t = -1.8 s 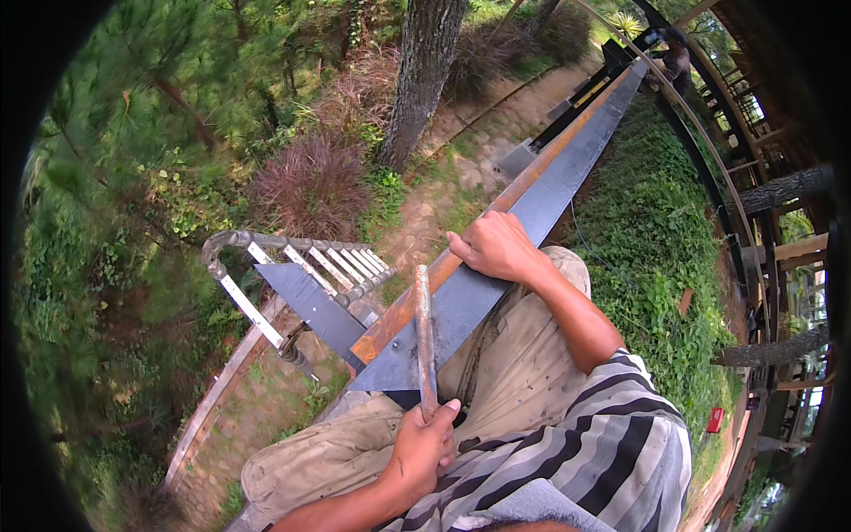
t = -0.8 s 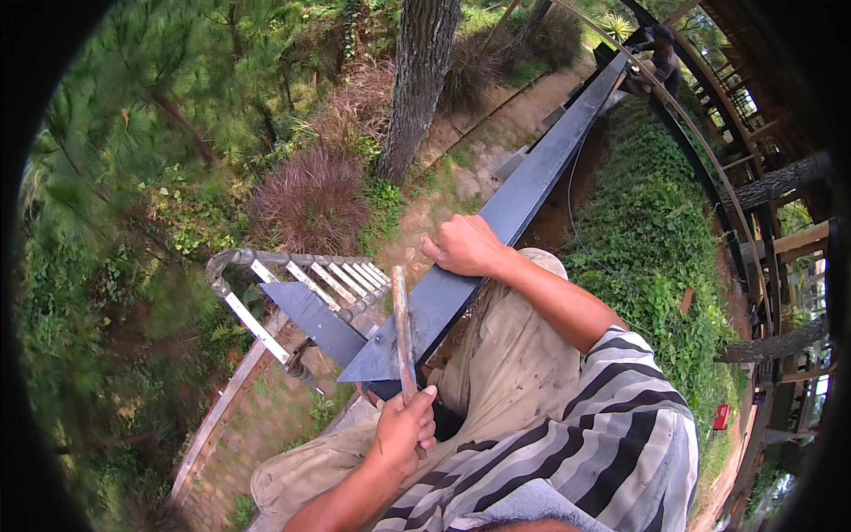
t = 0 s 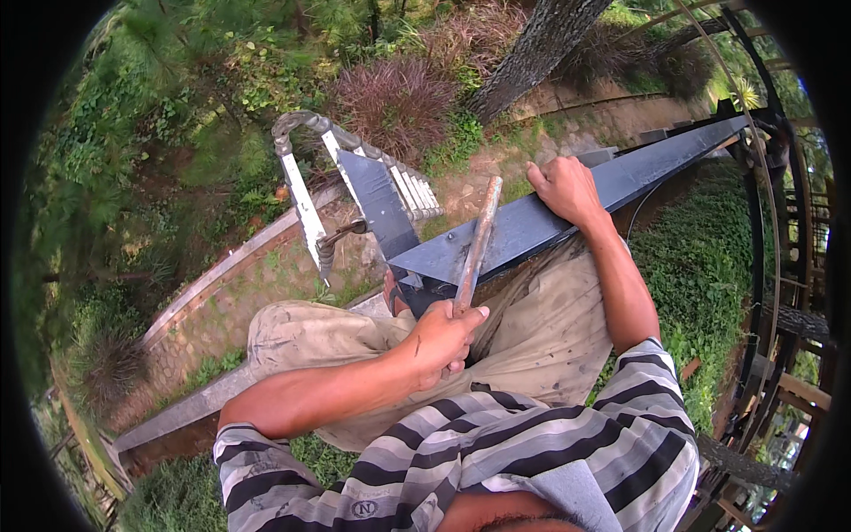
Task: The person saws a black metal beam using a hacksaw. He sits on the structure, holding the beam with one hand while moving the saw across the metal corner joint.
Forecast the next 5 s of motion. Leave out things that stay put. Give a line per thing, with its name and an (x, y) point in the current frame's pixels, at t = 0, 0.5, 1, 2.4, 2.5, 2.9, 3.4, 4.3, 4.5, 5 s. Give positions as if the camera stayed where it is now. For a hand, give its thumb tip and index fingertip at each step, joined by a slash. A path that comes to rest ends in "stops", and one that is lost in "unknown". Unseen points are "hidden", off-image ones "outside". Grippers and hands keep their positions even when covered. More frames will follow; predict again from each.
long dark steel beam with mitred end: (592, 190) (563, 168) (555, 155) (582, 155) (580, 154) (599, 152) (627, 144) (619, 144) stops
worn rusty metal rod: (477, 246) (457, 211) (446, 190) (439, 204) (436, 204) (436, 199) (436, 197) (431, 195) (430, 190) (420, 192)
left hand: (489, 307)/(467, 323) (469, 265)/(458, 278) (456, 242)/(443, 254) (442, 263)/(423, 275) (441, 263)/(422, 274) (436, 261)/(419, 273) (433, 260)/(416, 275) (427, 255)/(415, 272) (424, 252)/(412, 271) (419, 251)/(404, 267)
right hand: (531, 167)/(551, 184) (512, 134)/(535, 152) (502, 118)/(523, 136) (497, 134)/(509, 154) (495, 134)/(506, 154) (495, 136)/(505, 154) (490, 134)/(502, 152) (486, 138)/(495, 149) stops

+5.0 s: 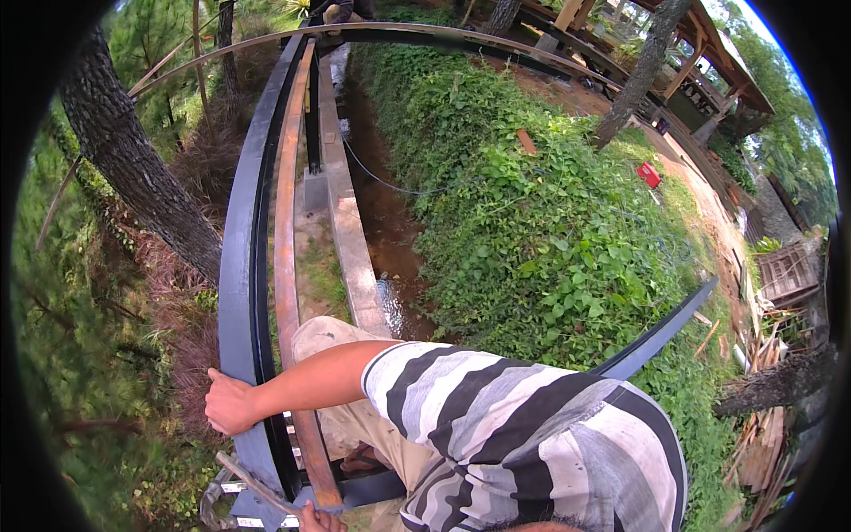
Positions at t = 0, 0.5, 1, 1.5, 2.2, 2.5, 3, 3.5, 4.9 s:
long dark steel beam with mitred end: (242, 273) (244, 312) (243, 351) (246, 384) (239, 360) (243, 356) (242, 351) (239, 358) (237, 372)
worn rusty metal rod: (258, 487) (262, 482) (266, 470) (285, 457) (268, 465) (266, 466) (264, 467) (263, 468) (284, 463)
left hand: (305, 500)/(314, 515) (311, 497)/(315, 511) (310, 489)/(322, 495) (328, 487)/(339, 490) (312, 489)/(315, 492) (311, 488)/(316, 492) (314, 490)/(318, 491) (313, 490)/(319, 493) (326, 493)/(333, 496)
right hand: (219, 420)/(231, 411) (216, 426)/(226, 414) (216, 406)/(212, 402) (228, 406)/(232, 400) (224, 423)/(232, 408) (223, 421)/(232, 406) (224, 421)/(235, 406) (223, 420)/(233, 406) (232, 421)/(242, 411)

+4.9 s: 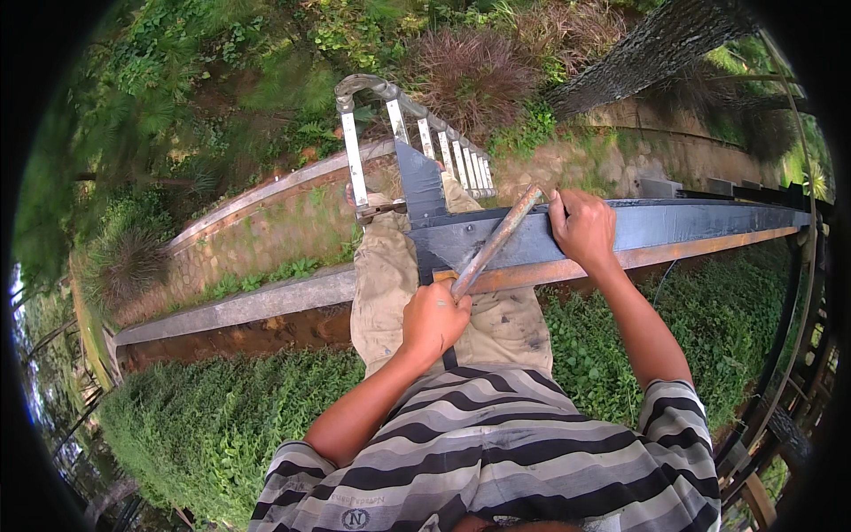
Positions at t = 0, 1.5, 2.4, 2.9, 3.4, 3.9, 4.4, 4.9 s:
long dark steel beam with mitred end: (620, 226) (635, 231) (655, 229) (647, 229) (617, 225) (631, 218) (635, 186) (628, 177)
worn rusty metal rod: (495, 243) (491, 245) (492, 242) (496, 249) (503, 250) (520, 242) (504, 196) (500, 183)
left hand: (464, 298)/(453, 298) (462, 301)/(456, 301) (477, 304)/(455, 310) (479, 306)/(459, 313) (489, 313)/(462, 317) (500, 303)/(494, 306) (496, 254)/(489, 266) (479, 239)/(467, 251)
right hand: (555, 195)/(565, 208) (567, 258)/(596, 217) (558, 191)/(565, 208) (566, 196)/(573, 209) (572, 189)/(584, 212) (588, 176)/(602, 201) (584, 137)/(603, 163) (571, 126)/(586, 152)

